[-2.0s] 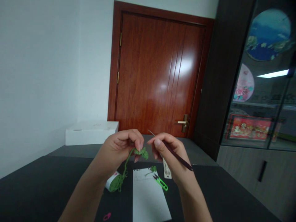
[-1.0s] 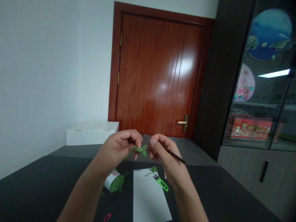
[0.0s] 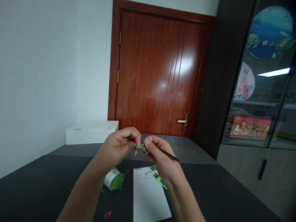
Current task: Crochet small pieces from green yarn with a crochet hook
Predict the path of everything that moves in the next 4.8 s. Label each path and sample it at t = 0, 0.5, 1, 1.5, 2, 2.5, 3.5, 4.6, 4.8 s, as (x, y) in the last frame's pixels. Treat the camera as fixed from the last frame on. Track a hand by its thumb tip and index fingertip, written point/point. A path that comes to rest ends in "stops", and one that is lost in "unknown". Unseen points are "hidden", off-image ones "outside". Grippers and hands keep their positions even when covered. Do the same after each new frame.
small green crocheted piece: (142, 147) (141, 146) (140, 144) (137, 145) (137, 144) (135, 140) (137, 143) (142, 140) (143, 143)
dark-handled crochet hook: (163, 151) (163, 149) (165, 148) (165, 146) (165, 147) (157, 154) (156, 151) (159, 149) (164, 146)
left hand: (139, 143)/(139, 147) (139, 142)/(138, 146) (142, 142)/(140, 140) (139, 141)/(137, 138) (138, 140)/(135, 137) (137, 139)/(133, 134) (139, 139)/(139, 135) (143, 140)/(142, 133) (142, 148)/(148, 139)
right hand: (144, 139)/(144, 148) (150, 136)/(146, 143) (150, 135)/(151, 143) (149, 139)/(155, 143) (152, 134)/(150, 136) (143, 144)/(145, 146) (140, 146)/(137, 146) (144, 138)/(145, 146) (146, 137)/(148, 145)

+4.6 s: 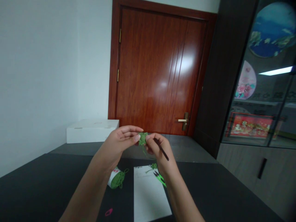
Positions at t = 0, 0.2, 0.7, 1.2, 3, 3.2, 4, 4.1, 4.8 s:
small green crocheted piece: (143, 138) (144, 142) (140, 134) (141, 139) (135, 146) (140, 155) (140, 181) (140, 183) (136, 184)
dark-handled crochet hook: (160, 147) (164, 145) (160, 146) (156, 153) (148, 191) (148, 195) stops
long cream card in clear sleeve: (165, 170) (165, 170) (165, 170) (165, 170) (165, 170) (165, 170) (166, 162) (158, 159) (128, 172)
left hand: (144, 138)/(143, 131) (143, 146)/(148, 137) (140, 134)/(138, 131) (140, 136)/(142, 135) (137, 147)/(138, 142) (142, 154)/(143, 150) unknown
right hand: (144, 136)/(146, 144) (147, 135)/(149, 143) (151, 131)/(151, 139) (142, 140)/(143, 141) (143, 187)/(144, 180) (144, 184)/(145, 177) (165, 165)/(167, 164) (160, 164)/(161, 163) (141, 173)/(143, 172)

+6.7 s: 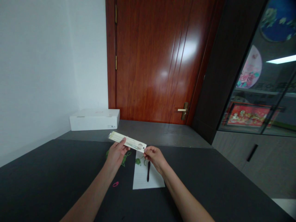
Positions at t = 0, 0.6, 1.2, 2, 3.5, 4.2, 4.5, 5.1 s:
left hand: (128, 139)/(125, 139) (116, 135)/(118, 134) (137, 143)/(134, 142) (140, 145)/(137, 144) (137, 144)/(133, 146) (133, 143)/(129, 145) (129, 143)/(126, 144) (130, 141)/(130, 141)
right hand: (142, 150)/(144, 152) (147, 146)/(150, 149) (145, 149)/(145, 150) (147, 149)/(145, 148) (149, 148)/(145, 151) (147, 148)/(148, 150) (151, 145)/(150, 147) (146, 148)/(143, 150)

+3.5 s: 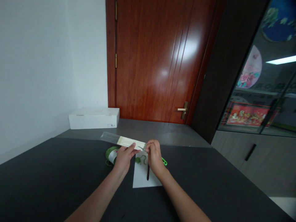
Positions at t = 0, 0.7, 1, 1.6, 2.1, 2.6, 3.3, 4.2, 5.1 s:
small green crocheted piece: (138, 160) (138, 160) (138, 160) (138, 160) (138, 160) hidden hidden (139, 145) (136, 141)
long cream card in clear sleeve: (132, 144) (131, 143) (128, 143) (130, 143) (129, 142) (139, 143) (157, 143) (159, 145) (159, 145)
metal yarn needle: hidden hidden (150, 145) hidden hidden hidden (150, 152) hidden (142, 141)
left hand: (138, 143)/(134, 145) (133, 142)/(129, 144) (129, 142)/(126, 143) (130, 140)/(130, 140) (140, 145)/(137, 144) (142, 148)/(142, 147) unknown
right hand: (150, 147)/(146, 150) (148, 147)/(148, 149) (151, 144)/(150, 147) (146, 148)/(144, 149) (145, 147)/(145, 150) (149, 145)/(149, 146) (155, 144)/(156, 144) (142, 145)/(145, 148) (145, 144)/(145, 147)

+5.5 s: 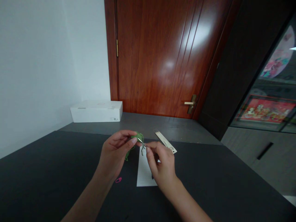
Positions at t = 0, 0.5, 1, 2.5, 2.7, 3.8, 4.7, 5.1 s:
small green crocheted piece: (138, 138) (138, 136) (144, 142) (144, 142) (142, 142) (142, 143) (143, 144) (142, 142)
metal yarn needle: (142, 142) (145, 143) (148, 139) (148, 140) (147, 141) (146, 141) (146, 144) (146, 145)
left hand: (138, 140)/(135, 135) (137, 141)/(134, 136) (144, 147)/(142, 142) (144, 145)/(140, 141) (143, 145)/(137, 143) (141, 144)/(137, 141) (144, 144)/(141, 142) (142, 143)/(138, 141)

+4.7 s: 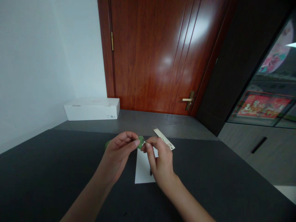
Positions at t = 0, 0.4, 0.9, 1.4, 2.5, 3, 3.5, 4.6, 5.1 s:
small green crocheted piece: (141, 142) (140, 139) (134, 136) (135, 136) (135, 135) (134, 135) (134, 136) (138, 137) (145, 140)
metal yarn needle: (144, 142) (144, 143) (139, 140) (141, 142) (140, 142) (140, 142) (141, 142) (146, 136) (146, 138)
left hand: (141, 142)/(138, 140) (139, 141)/(136, 139) (134, 138)/(132, 135) (133, 138)/(131, 136) (133, 138)/(131, 137) (133, 138)/(131, 137) (134, 139)/(130, 139) (137, 142)/(129, 139) (145, 147)/(139, 137)
right hand: (147, 145)/(144, 149) (145, 146)/(144, 152) (147, 145)/(140, 145) (146, 146)/(138, 143) (146, 147)/(138, 142) (146, 147)/(138, 143) (146, 146)/(138, 143) (147, 144)/(145, 145) (148, 146)/(149, 147)

